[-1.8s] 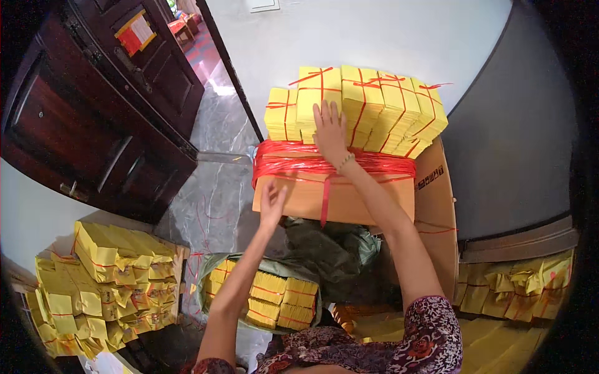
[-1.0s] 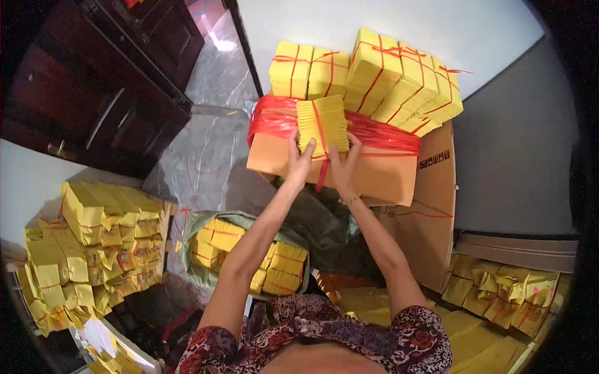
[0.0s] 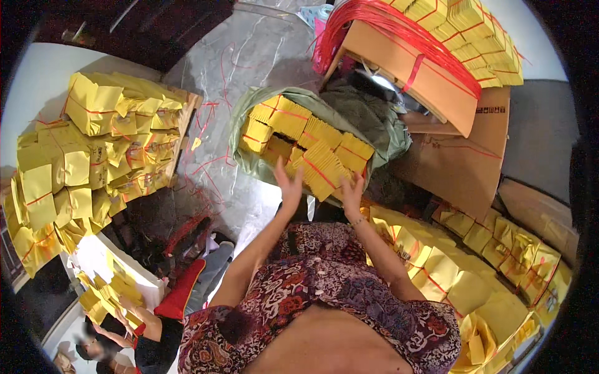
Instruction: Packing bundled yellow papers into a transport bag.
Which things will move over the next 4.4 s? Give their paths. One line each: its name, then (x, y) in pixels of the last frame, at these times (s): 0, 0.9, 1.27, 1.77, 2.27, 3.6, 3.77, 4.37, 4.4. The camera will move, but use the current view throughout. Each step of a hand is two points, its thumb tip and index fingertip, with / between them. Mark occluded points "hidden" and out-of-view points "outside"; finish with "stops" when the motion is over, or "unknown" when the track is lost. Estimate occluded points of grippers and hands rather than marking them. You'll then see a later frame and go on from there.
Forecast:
yellow paper bundle tied with red string: (321, 170) (340, 186) (297, 157) (284, 155) (286, 155) (271, 150) stops
left hand: (298, 168)/(280, 158) (325, 194)/(321, 178) (258, 151)/(275, 150) (251, 155)/(265, 152) (264, 151)/(267, 148) (252, 148)/(264, 140) (252, 149)/(266, 142) (254, 149)/(264, 147) (254, 149)/(265, 146)
right hand: (344, 176)/(355, 169) (346, 187)/(371, 179) (314, 161)/(332, 148) (288, 152)/(317, 148) (279, 149)/(315, 149) (273, 152)/(288, 136) (273, 153)/(287, 136) (265, 151)/(262, 135) (264, 151)/(262, 136)

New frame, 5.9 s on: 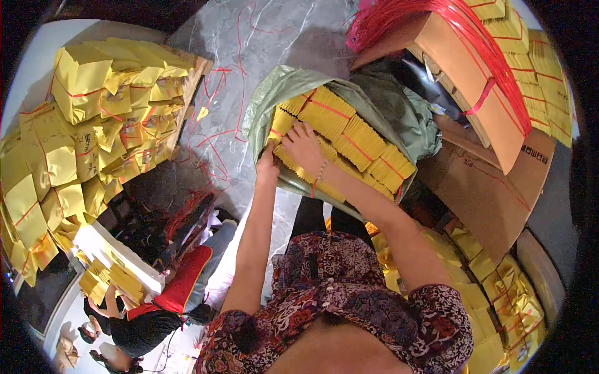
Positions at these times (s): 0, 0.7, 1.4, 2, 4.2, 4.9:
left hand: (270, 139)/(273, 137) (269, 142)/(270, 144) (281, 154)/(258, 155) (296, 170)/(294, 171) (308, 168)/(305, 150) (321, 190)/(312, 180)
right hand: (286, 148)/(287, 138) (302, 156)/(306, 136) (324, 159)/(332, 137) (386, 146)/(389, 143) (309, 167)/(313, 164) (312, 174)/(315, 170)

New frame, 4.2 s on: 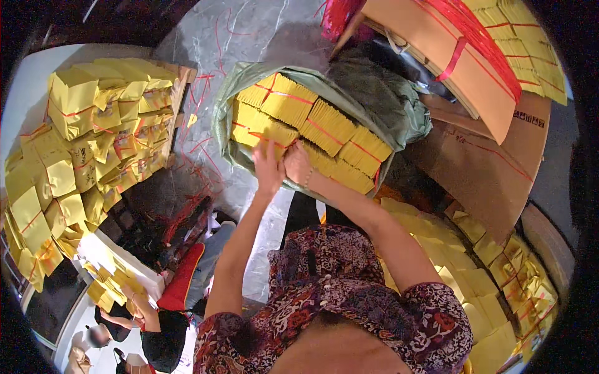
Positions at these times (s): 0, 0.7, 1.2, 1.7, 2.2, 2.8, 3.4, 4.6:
left hand: (281, 158)/(274, 140) (298, 179)/(288, 171) (298, 156)/(286, 138) (294, 156)/(278, 139) (281, 146)/(261, 131) (277, 143)/(255, 129) (299, 173)/(282, 156) (283, 161)/(277, 162)
right hand: (285, 158)/(289, 155) (289, 164)/(292, 161) (304, 181)/(304, 155) (298, 163)/(294, 140) (277, 142)/(267, 124) (283, 156)/(277, 132) (307, 164)/(304, 142) (303, 162)/(295, 144)

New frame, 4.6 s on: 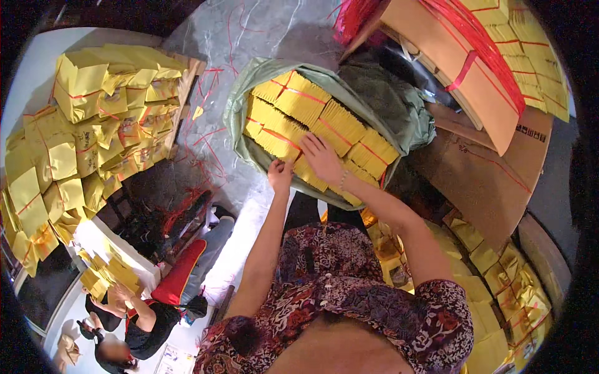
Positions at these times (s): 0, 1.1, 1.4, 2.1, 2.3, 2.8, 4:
left hand: (289, 159)/(283, 159) (288, 156)/(266, 143) (285, 144)/(263, 133) (272, 161)/(274, 167) (273, 159)/(281, 156) (277, 165)/(282, 163) (293, 183)/(297, 179)
right hand: (310, 160)/(303, 142) (278, 144)/(269, 125) (286, 136)/(281, 113) (379, 116)/(383, 116) (374, 124)/(376, 131) (388, 144)/(407, 134) (407, 157)/(397, 155)

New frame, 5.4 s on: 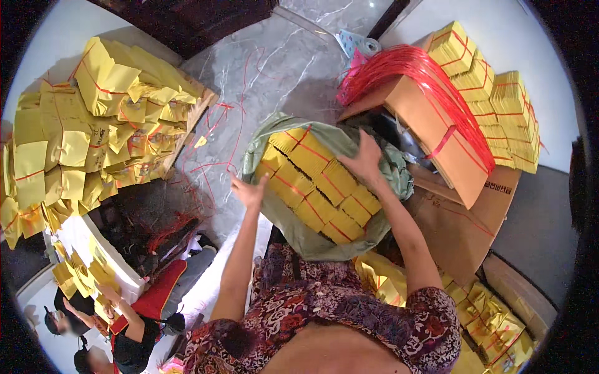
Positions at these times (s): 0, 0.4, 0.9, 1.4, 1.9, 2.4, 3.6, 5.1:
green woven sack: (320, 187) (310, 183) (304, 182) (313, 177) (314, 186) (326, 190) stops
yellow paper bundle tied with red string: (506, 96) (506, 96) (506, 96) (506, 96) (506, 96) (506, 96) (498, 87) (358, 213)
left hand: (256, 173)/(232, 173) (237, 159)/(239, 153) (227, 165)/(228, 160) (271, 199)/(264, 196) (301, 233)/(297, 227) (286, 218)/(264, 209) (333, 216)/(330, 208) (328, 192)/(334, 193)
right hand: (341, 157)/(363, 130) (317, 120)/(320, 114) (322, 134)/(326, 124) (386, 171)/(391, 166) (379, 208)/(384, 202) (412, 193)/(412, 192) (508, 101)/(487, 105) (365, 221)/(380, 213)

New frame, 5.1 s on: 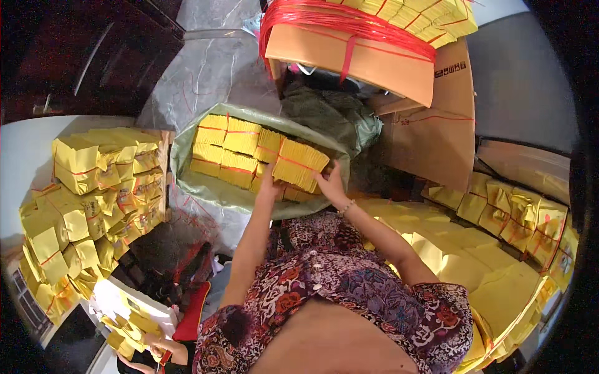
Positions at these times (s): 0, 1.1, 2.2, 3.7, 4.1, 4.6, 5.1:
yellow paper bundle tied with red string: (299, 165) (312, 164) stops
yellow paper bundle tied with red string: (431, 8) (431, 8) outside (269, 188) (271, 201) (292, 195) (294, 190)
left hand: (273, 161)/(282, 160) (283, 160)/(290, 159) (266, 172)/(261, 165) (237, 189)/(249, 174) (240, 196)/(252, 184) (264, 183)/(277, 179) (269, 186)/(285, 184)
right hand: (313, 170)/(331, 156) (344, 149)/(344, 151) outside/(423, 2) (278, 202)/(309, 178) (271, 218)/(304, 190) (301, 197)/(329, 194) (332, 205)/(336, 199)

